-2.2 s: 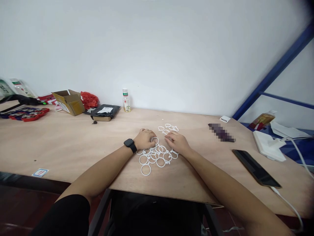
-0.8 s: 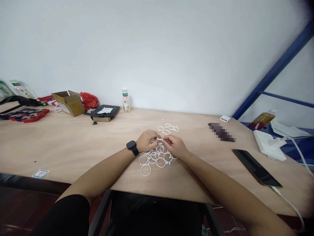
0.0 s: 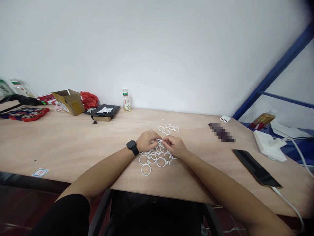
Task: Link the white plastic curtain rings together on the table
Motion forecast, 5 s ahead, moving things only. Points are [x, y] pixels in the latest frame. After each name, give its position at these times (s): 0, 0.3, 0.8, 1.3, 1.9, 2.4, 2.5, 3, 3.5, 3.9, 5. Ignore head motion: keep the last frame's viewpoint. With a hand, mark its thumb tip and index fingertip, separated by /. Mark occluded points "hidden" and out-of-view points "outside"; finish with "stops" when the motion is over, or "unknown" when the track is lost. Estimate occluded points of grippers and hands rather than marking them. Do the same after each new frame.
white plastic curtain ring: [159, 141] [160, 140] [160, 141] [160, 141] [160, 143] [159, 141] [159, 141] [160, 138] [160, 140] [168, 131] [168, 133]
left hand: [157, 142]/[162, 141] [157, 140]/[162, 138] [156, 142]/[163, 140] [157, 142]/[163, 140] [157, 142]/[162, 143] [157, 139]/[164, 137] [157, 139]/[164, 137] [158, 138]/[162, 134] [156, 138]/[161, 140] [157, 140]/[159, 136] [162, 141]/[162, 141]
right hand: [163, 142]/[162, 142] [163, 141]/[161, 141] [163, 141]/[161, 141] [164, 140]/[162, 141] [162, 143]/[161, 144] [162, 142]/[160, 144] [161, 144]/[160, 144] [164, 142]/[162, 142] [165, 144]/[162, 144] [171, 135]/[169, 131] [165, 142]/[163, 143]

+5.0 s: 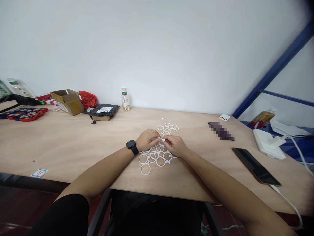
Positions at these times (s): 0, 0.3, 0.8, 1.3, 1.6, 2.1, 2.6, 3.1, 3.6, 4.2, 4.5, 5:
white plastic curtain ring: [161, 140] [163, 141] [165, 142] [168, 131] [168, 135] hidden hidden hidden hidden hidden hidden hidden
white plastic curtain ring: hidden hidden hidden [163, 149] [163, 149] [162, 148] [160, 142] [161, 139] [163, 140] [165, 140] [170, 129] hidden
left hand: [162, 140]/[162, 140] [163, 141]/[161, 142] [164, 144]/[163, 144] [161, 142]/[160, 139] [159, 147]/[158, 145] [157, 145]/[157, 144] [159, 141]/[158, 141] [160, 138]/[161, 138] [163, 140]/[163, 140] [163, 141]/[165, 140] [162, 142]/[164, 141] [160, 146]/[162, 147]
right hand: [165, 142]/[163, 142] [164, 142]/[164, 143] [168, 142]/[165, 145] [174, 132]/[169, 127] [173, 136]/[167, 131] [162, 143]/[161, 141] [162, 145]/[161, 145] [163, 140]/[162, 140] [167, 141]/[163, 141] [169, 140]/[163, 140] [173, 131]/[169, 127] [167, 136]/[164, 136]

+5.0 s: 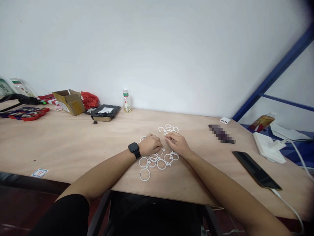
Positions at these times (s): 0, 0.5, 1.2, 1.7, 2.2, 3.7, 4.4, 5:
white plastic curtain ring: [159, 151] [162, 144] [165, 142] [168, 133] hidden hidden hidden hidden
white plastic curtain ring: hidden hidden hidden hidden [152, 146] [158, 148] [161, 143] [164, 144]
left hand: [160, 147]/[163, 148] [162, 141]/[162, 141] [164, 143]/[163, 143] [158, 137]/[157, 136] [155, 139]/[152, 141] [156, 145]/[157, 146] [161, 142]/[162, 141] [163, 144]/[162, 145]
right hand: [167, 138]/[164, 138] [164, 142]/[161, 141] [169, 143]/[165, 143] [173, 134]/[167, 130] [170, 136]/[166, 134] [162, 147]/[160, 145] [164, 143]/[162, 142] [168, 143]/[163, 143]

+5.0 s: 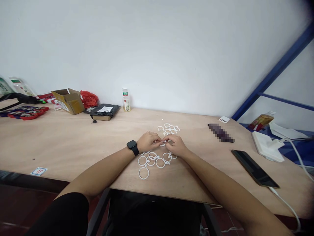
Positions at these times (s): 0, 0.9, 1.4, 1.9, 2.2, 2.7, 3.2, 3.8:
white plastic curtain ring: [163, 143] [167, 134] hidden hidden hidden hidden hidden hidden
white plastic curtain ring: hidden [154, 141] [154, 139] [162, 141] [159, 141] [163, 137] [164, 140] [167, 141]
left hand: [162, 143]/[162, 144] [157, 136]/[157, 135] [153, 138]/[153, 138] [162, 139]/[160, 139] [160, 138]/[159, 138] [163, 140]/[160, 138] [164, 142]/[160, 140] [164, 143]/[162, 140]
right hand: [167, 142]/[162, 142] [170, 135]/[166, 132] [169, 136]/[165, 134] [164, 141]/[160, 141] [159, 147]/[160, 142] [165, 140]/[163, 140] [165, 142]/[161, 140] [167, 141]/[166, 143]

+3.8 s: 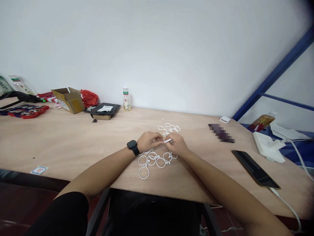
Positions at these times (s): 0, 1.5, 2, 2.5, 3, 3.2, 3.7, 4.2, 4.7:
white plastic curtain ring: hidden [162, 139] [163, 139] [163, 140] [165, 140] [167, 141] [171, 134] hidden hidden
white plastic curtain ring: hidden hidden hidden hidden hidden hidden [175, 151] [172, 148] [163, 141]
left hand: [164, 143]/[163, 140] [161, 137]/[159, 137] [162, 138]/[159, 137] [164, 139]/[159, 138] [164, 143]/[161, 141] [164, 145]/[162, 142] [154, 147]/[158, 145] [157, 142]/[156, 143] [163, 141]/[163, 141]
right hand: [168, 141]/[166, 142] [166, 138]/[163, 139] [166, 139]/[163, 140] [166, 139]/[164, 141] [169, 141]/[165, 143] [171, 139]/[168, 142] [173, 135]/[170, 132] [172, 148]/[168, 149] [166, 139]/[165, 139]

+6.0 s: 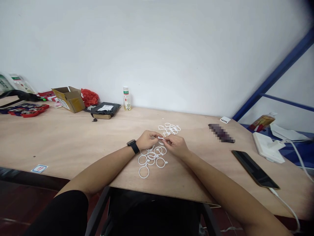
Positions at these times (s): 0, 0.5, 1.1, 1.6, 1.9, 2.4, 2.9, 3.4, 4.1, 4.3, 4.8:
white plastic curtain ring: [161, 138] [161, 141] [170, 134] hidden hidden hidden hidden hidden hidden hidden hidden
white plastic curtain ring: hidden hidden [150, 145] [160, 140] [161, 139] [160, 141] [171, 133] hidden hidden hidden hidden
white plastic curtain ring: hidden hidden hidden hidden hidden hidden [148, 148] [152, 145] [158, 142] [159, 142] [165, 137]
left hand: [157, 139]/[163, 138] [157, 139]/[161, 141] [151, 142]/[151, 142] [159, 138]/[160, 138] [159, 139]/[162, 137] [156, 139]/[160, 140] [150, 145]/[151, 143] [151, 145]/[152, 144] [158, 142]/[159, 141] [159, 142]/[159, 142] [161, 142]/[161, 141]
right hand: [163, 140]/[163, 141] [162, 142]/[162, 142] [170, 134]/[170, 132] [161, 141]/[160, 140] [162, 140]/[162, 141] [160, 143]/[160, 144] [170, 133]/[171, 131] [165, 140]/[164, 139] [164, 141]/[160, 140] [167, 142]/[161, 142] [169, 136]/[164, 132]

